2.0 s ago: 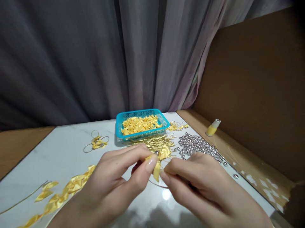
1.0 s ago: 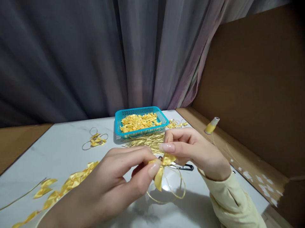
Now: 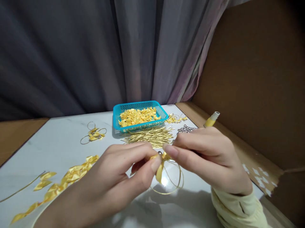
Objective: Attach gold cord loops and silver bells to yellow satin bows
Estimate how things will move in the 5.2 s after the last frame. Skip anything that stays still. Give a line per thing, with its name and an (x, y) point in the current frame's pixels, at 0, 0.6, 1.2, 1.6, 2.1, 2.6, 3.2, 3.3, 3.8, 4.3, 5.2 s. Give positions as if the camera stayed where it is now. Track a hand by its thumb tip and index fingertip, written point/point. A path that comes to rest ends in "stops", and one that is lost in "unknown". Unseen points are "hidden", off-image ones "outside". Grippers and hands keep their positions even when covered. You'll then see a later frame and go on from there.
left hand: (158, 159)/(154, 178) (158, 165)/(156, 180) (154, 149)/(142, 174) (156, 153)/(146, 178) (158, 164)/(155, 178) (157, 155)/(150, 174) (153, 155)/(141, 180) (152, 156)/(145, 179) (152, 159)/(146, 182) (151, 155)/(143, 177) unknown
right hand: (167, 156)/(201, 167) (164, 161)/(197, 170) (163, 146)/(193, 167) (165, 151)/(192, 173) (166, 160)/(191, 174) (174, 142)/(199, 157) (172, 144)/(181, 156) (166, 150)/(180, 159) (153, 152)/(173, 162) (157, 149)/(177, 161) (159, 153)/(174, 174)

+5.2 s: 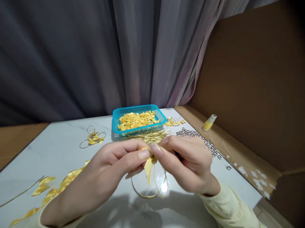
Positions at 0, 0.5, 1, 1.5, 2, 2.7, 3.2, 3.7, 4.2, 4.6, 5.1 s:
yellow satin bow with gold cord loop and silver bell: (151, 160) (150, 162) (152, 162) (153, 162) (150, 164) (149, 149) (151, 151) (154, 157) stops
right hand: (153, 154)/(167, 173) (151, 155)/(169, 171) (153, 147)/(172, 162) (157, 151)/(174, 169) (150, 152)/(166, 170) (158, 174)/(166, 162) (147, 175)/(168, 183) (157, 183)/(180, 193) (166, 179)/(180, 189) (165, 174)/(186, 177) (167, 155)/(163, 162)

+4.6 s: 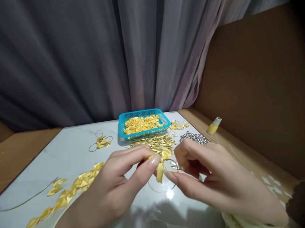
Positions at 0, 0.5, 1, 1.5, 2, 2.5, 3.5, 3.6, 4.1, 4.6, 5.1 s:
yellow satin bow with gold cord loop and silver bell: (161, 160) (161, 158) (159, 161) (159, 159) (159, 156) (159, 160) (169, 161) (171, 160) (164, 168) (163, 170) (161, 168)
left hand: (154, 158)/(153, 179) (155, 154)/(152, 173) (152, 155)/(151, 167) (156, 161)/(161, 155) (152, 158)/(158, 151) (147, 163)/(153, 155) (150, 169)/(161, 156) (151, 169)/(159, 149) (163, 162)/(163, 182) (158, 166)/(149, 181) unknown
right hand: (171, 175)/(191, 178) (173, 157)/(169, 164) (178, 162)/(171, 172) (179, 157)/(169, 165) (186, 158)/(174, 172) (174, 165)/(174, 194) (171, 154)/(187, 157) (172, 154)/(189, 157) (166, 170)/(183, 177) (164, 167)/(175, 173) (165, 162)/(179, 179)

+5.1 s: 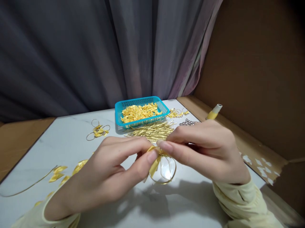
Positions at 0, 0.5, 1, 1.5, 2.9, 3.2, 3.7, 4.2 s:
yellow satin bow with gold cord loop and silver bell: (157, 156) (155, 152) (154, 151) (157, 149) (159, 157) (159, 158) (157, 158) (151, 143)
right hand: (162, 150)/(177, 166) (160, 145)/(173, 164) (158, 147)/(173, 161) (174, 145)/(196, 155) (180, 161)/(183, 168) (174, 156)/(183, 167) (164, 150)/(173, 166) (159, 168)/(163, 164)

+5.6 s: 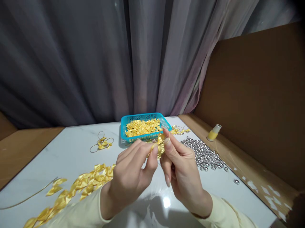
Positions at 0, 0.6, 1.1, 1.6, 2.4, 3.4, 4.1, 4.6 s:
yellow satin bow with gold cord loop and silver bell: (158, 144) (160, 142) (160, 141) (160, 142) (160, 143) (157, 141) (150, 135) (150, 133)
left hand: (154, 149)/(159, 159) (157, 149)/(161, 162) (158, 149)/(161, 162) (158, 149)/(158, 164) (159, 149)/(158, 164) (155, 145)/(156, 159) (151, 140)/(150, 151) (151, 136)/(148, 149)
right hand: (163, 141)/(154, 133) (165, 135)/(163, 138) (166, 133)/(169, 142) (164, 133)/(166, 140) (169, 133)/(170, 136) (160, 135)/(165, 142) (161, 133)/(150, 135) (162, 130)/(151, 135)

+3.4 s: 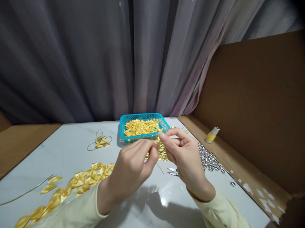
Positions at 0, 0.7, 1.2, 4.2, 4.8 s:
yellow satin bow with gold cord loop and silver bell: (157, 141) (150, 135) (150, 133) hidden hidden
left hand: (155, 145)/(155, 159) (151, 139)/(149, 151) (150, 136)/(147, 149) unknown
right hand: (160, 135)/(165, 142) (161, 133)/(149, 135) (161, 130)/(150, 134) unknown

